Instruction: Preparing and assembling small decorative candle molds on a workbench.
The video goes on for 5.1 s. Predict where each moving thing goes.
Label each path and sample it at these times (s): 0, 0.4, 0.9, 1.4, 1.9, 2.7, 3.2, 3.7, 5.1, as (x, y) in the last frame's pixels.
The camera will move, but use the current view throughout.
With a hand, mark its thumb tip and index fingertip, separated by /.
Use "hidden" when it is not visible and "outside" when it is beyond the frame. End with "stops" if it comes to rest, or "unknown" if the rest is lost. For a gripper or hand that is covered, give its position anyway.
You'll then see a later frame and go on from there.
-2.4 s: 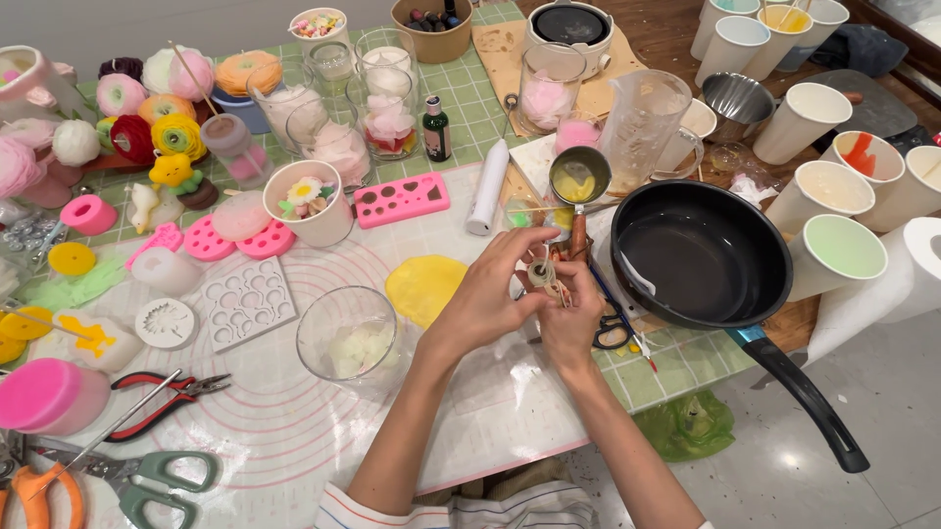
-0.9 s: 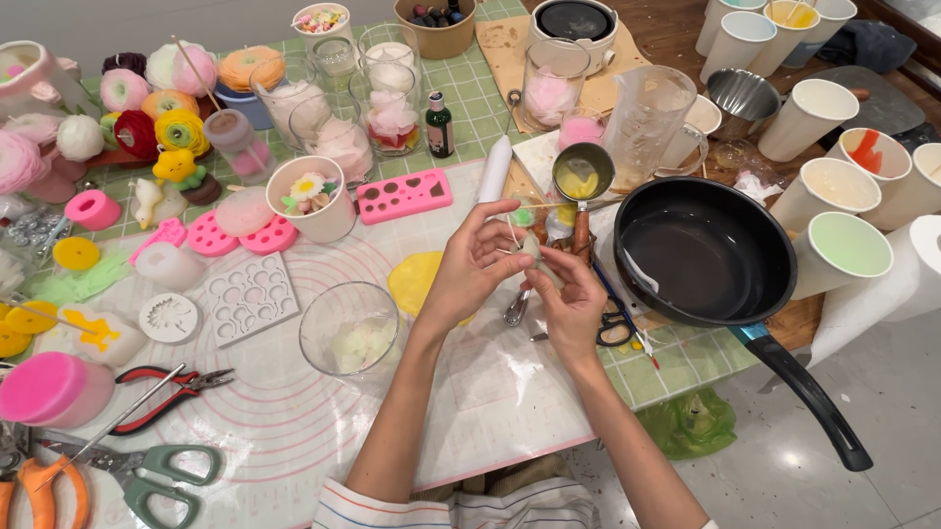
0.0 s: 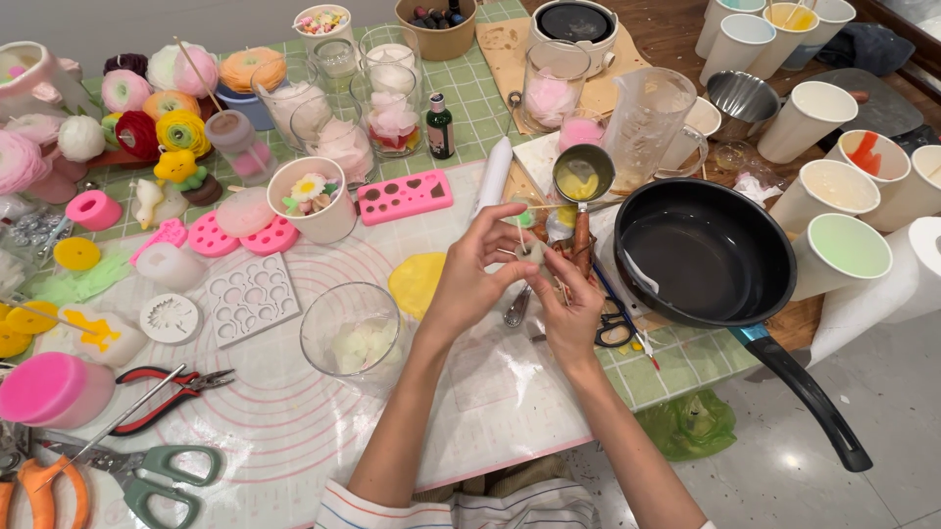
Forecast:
left hand: (535, 268)/(524, 210) (541, 268)/(544, 209) (520, 249)/(533, 214) (525, 245)/(534, 216) (540, 264)/(532, 217) (519, 264)/(525, 211) (528, 269)/(523, 209) (525, 264)/(521, 204) (352, 327)/(364, 315)
right hand: (532, 274)/(545, 247) (543, 270)/(554, 247) (546, 271)/(545, 248) (549, 271)/(532, 256) (534, 270)/(548, 244) (538, 265)/(516, 273) (542, 263)/(516, 274) (539, 264)/(514, 268) (510, 290)/(509, 272)

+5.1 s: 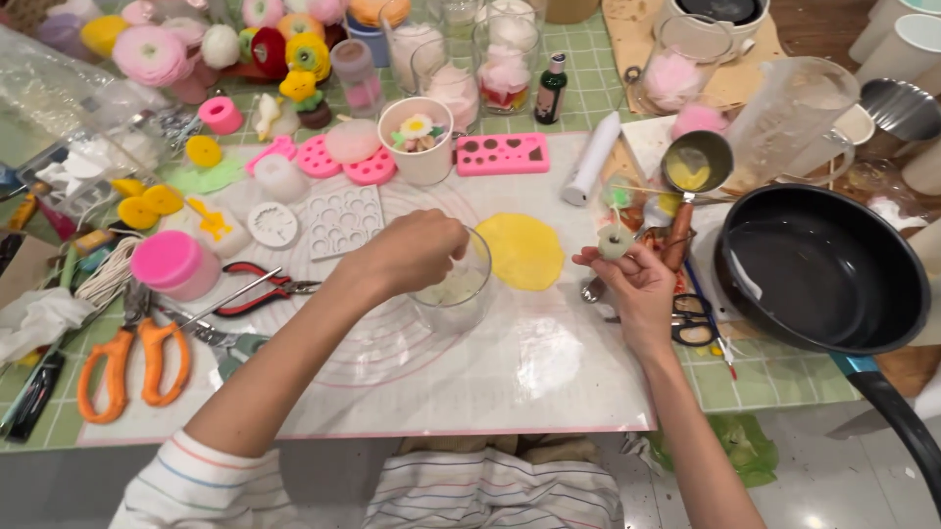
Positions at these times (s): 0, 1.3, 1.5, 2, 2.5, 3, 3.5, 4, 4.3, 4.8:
pale wax flower bud with wick: (615, 242) (632, 235) (633, 234) (631, 239) (629, 244) (634, 246) (668, 259) (659, 261) stops
thin translucent wax petal: hidden (499, 244) (599, 254) (834, 278) (841, 276) (849, 274) (668, 205) (655, 245) (660, 245) (643, 253)
left hand: (439, 264)/(451, 256) (492, 239)/(494, 237) (621, 234)/(625, 234) (826, 270)/(830, 262) (795, 265)/(805, 267) (843, 265)/(847, 260) (656, 201)/(652, 196) (649, 239)/(647, 235) (648, 242)/(653, 232) (652, 278)/(661, 231)
right hand: (599, 264)/(601, 246) (619, 257)/(607, 249) (621, 257)/(612, 252) (618, 259)/(612, 255) (615, 266)/(604, 261) (619, 267)/(617, 263) (651, 261)/(651, 244) (641, 261)/(646, 249) stops

